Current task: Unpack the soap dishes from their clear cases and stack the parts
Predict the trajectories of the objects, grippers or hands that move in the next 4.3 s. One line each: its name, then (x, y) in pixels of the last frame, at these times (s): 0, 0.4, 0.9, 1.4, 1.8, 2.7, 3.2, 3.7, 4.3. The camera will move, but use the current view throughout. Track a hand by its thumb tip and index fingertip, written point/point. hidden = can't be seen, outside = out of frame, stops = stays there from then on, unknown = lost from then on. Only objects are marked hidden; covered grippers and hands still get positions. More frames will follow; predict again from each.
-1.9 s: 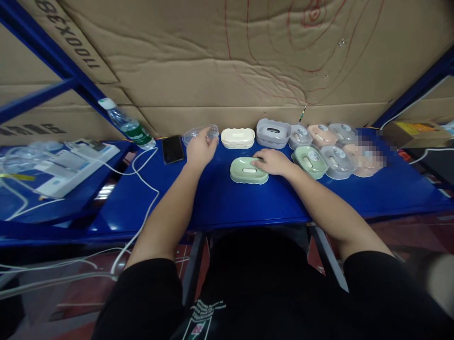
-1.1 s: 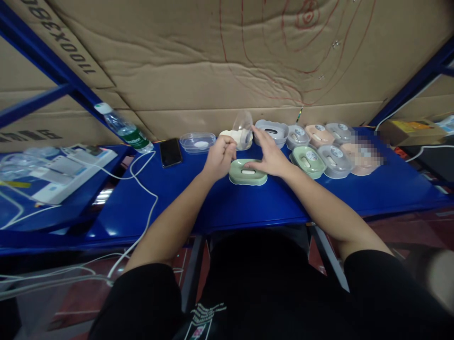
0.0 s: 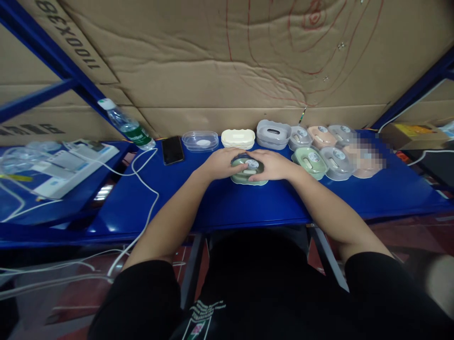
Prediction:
green soap dish: (248, 173) (248, 172) (248, 170) (250, 168) (250, 169) (269, 172) (276, 165) (275, 163) (273, 159)
clear plastic lid: (248, 166) (247, 167) (247, 165) (249, 163) (249, 164) (269, 167) (276, 161) (275, 159) (273, 156)
left hand: (247, 165)/(248, 155) (246, 171)/(245, 155) (247, 166)/(246, 157) (244, 157)/(243, 152) (245, 158)/(242, 154) (254, 173)/(249, 167) (238, 157)/(237, 144) (231, 149)/(235, 147) (229, 141)/(232, 137)
right hand: (248, 181)/(241, 154) (249, 183)/(237, 157) (247, 182)/(240, 153) (245, 179)/(246, 151) (245, 178)/(247, 151) (269, 179)/(254, 159) (276, 172)/(264, 151) (275, 168)/(265, 150) (255, 158)/(252, 131)

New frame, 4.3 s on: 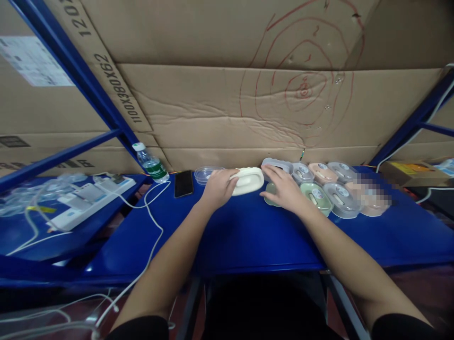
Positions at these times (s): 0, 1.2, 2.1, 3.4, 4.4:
cream soap dish base: (245, 180) (244, 220) stops
grey soap dish: (277, 167) (277, 169) (252, 195) (251, 208) (242, 210)
clear plastic lid: (206, 176) (206, 176) (206, 176) (206, 176) (208, 166)
left hand: (237, 177)/(239, 173) (237, 184)/(238, 184) (254, 205)/(261, 179) (252, 232)/(255, 195) (214, 171)/(215, 165)
right hand: (261, 192)/(258, 169) (276, 178)/(274, 181) (258, 187)/(252, 181) (253, 225)/(249, 199) (245, 214)/(244, 187)

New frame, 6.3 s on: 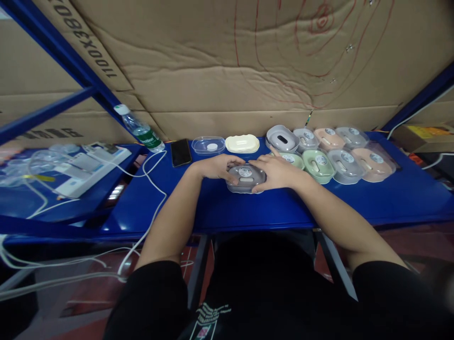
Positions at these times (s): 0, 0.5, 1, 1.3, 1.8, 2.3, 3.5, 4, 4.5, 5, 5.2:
grey soap dish: (245, 179) (248, 176) (250, 177) (249, 177) (248, 177) (244, 180) (256, 191) (291, 188) (286, 190) stops
clear plastic lid: (245, 175) (248, 172) (250, 173) (249, 173) (248, 172) (244, 175) (256, 186) (292, 184) (285, 187) stops
left hand: (238, 185)/(249, 167) (238, 192)/(251, 161) (241, 191)/(254, 162) (242, 192)/(254, 164) (240, 192)/(252, 164) (238, 183)/(245, 165) (251, 194)/(260, 174) (289, 193)/(287, 173) (247, 153)/(247, 147) (237, 153)/(241, 154) (237, 155)/(241, 150)
right hand: (250, 193)/(246, 165) (251, 190)/(248, 163) (258, 191)/(249, 162) (258, 189)/(249, 163) (252, 190)/(249, 166) (253, 192)/(249, 166) (258, 164)/(262, 157) (271, 139)/(270, 144) (265, 149)/(260, 143) (257, 176)/(263, 170) (256, 176)/(263, 172)

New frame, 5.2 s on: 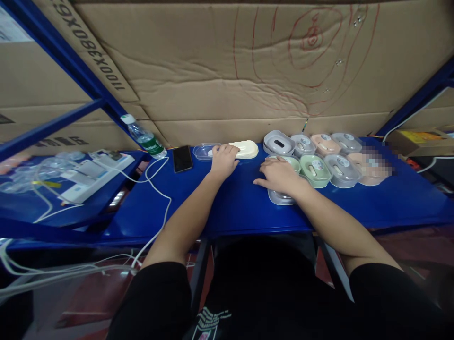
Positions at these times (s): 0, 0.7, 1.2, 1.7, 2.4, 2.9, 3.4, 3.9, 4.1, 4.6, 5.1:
cream soap dish base: (242, 149) (241, 143) (231, 177) (236, 185) (237, 182) (231, 185) (231, 185) hidden hidden hidden hidden
grey soap dish: (279, 144) (279, 144) (279, 144) (279, 144) (276, 141) (233, 134) (236, 174) (239, 178) stops
clear plastic lid: (207, 151) (207, 151) (207, 151) (207, 151) (207, 151) (207, 151) (207, 151) (207, 151) (207, 151) (208, 153) (209, 139)
left hand: (237, 160)/(241, 156) (232, 147)/(234, 145) (229, 161)/(233, 163) (233, 195)/(239, 175) (239, 192)/(241, 168) (247, 162)/(229, 121) (231, 190)/(238, 164) (232, 197)/(238, 173) (234, 194)/(237, 176) (215, 156)/(218, 149) (214, 149)/(214, 149)
right hand: (255, 181)/(261, 176) (255, 177)/(253, 160) (244, 171)/(242, 160) (246, 171)/(244, 170) (273, 144)/(273, 144) (234, 144)/(243, 145) (251, 175)/(243, 146) (248, 189)/(239, 172) (246, 188)/(240, 174) (237, 172)/(236, 161) (238, 160)/(235, 143)

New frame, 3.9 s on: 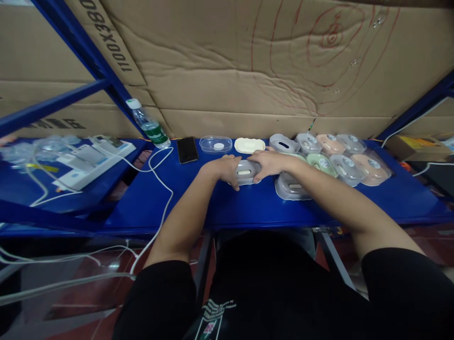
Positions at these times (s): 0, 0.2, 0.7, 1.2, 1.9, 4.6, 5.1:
clear plastic lid: (216, 144) (216, 144) (217, 145) (220, 131) (241, 140) (243, 166) (244, 166)
left hand: (238, 190)/(244, 167) (241, 188)/(243, 171) (223, 149)/(225, 142) (222, 142)/(221, 142) (239, 153)/(240, 140) (236, 186)/(243, 160) unknown
right hand: (254, 183)/(246, 166) (253, 182)/(247, 168) (245, 166)/(243, 155) (247, 154)/(244, 137) (248, 162)/(245, 130) (250, 180)/(239, 157) (251, 178)/(239, 156)

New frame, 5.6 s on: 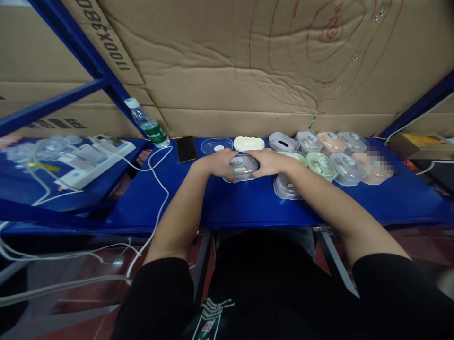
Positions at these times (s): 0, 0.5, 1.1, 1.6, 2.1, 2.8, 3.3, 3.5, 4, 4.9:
grey soap dish: (242, 169) (240, 169) (237, 167) (240, 166) (252, 164) (253, 161) stops
clear plastic lid: (243, 164) (243, 163) (236, 160) (239, 159) (253, 157) (252, 155) stops
cream soap dish base: (249, 144) (249, 144) (249, 144) (244, 145) (237, 144) (235, 147) (225, 138) (224, 132) (239, 185) (241, 176)
grey soap dish: (284, 144) (284, 144) (278, 140) (272, 138) (264, 137) (259, 138) (259, 138) (259, 138) (259, 138) (253, 131)
clear plastic lid: (217, 146) (217, 146) (217, 146) (212, 146) (206, 144) (200, 143) stops
left hand: (236, 183)/(243, 159) (239, 182)/(243, 157) (238, 180)/(235, 156) (247, 177)/(235, 151) (251, 177)/(250, 150) (234, 163)/(232, 156) (221, 141)/(222, 142) (216, 133)/(217, 132) (253, 162)/(248, 170) (241, 154)/(240, 158)
right hand: (250, 177)/(240, 155) (246, 177)/(240, 153) (265, 149)/(263, 144) (260, 150)/(258, 149) (257, 145)/(249, 145) (248, 153)/(249, 143) (247, 145)/(249, 148) (247, 144)/(249, 148) (242, 140)/(250, 151) (257, 136)/(247, 136)

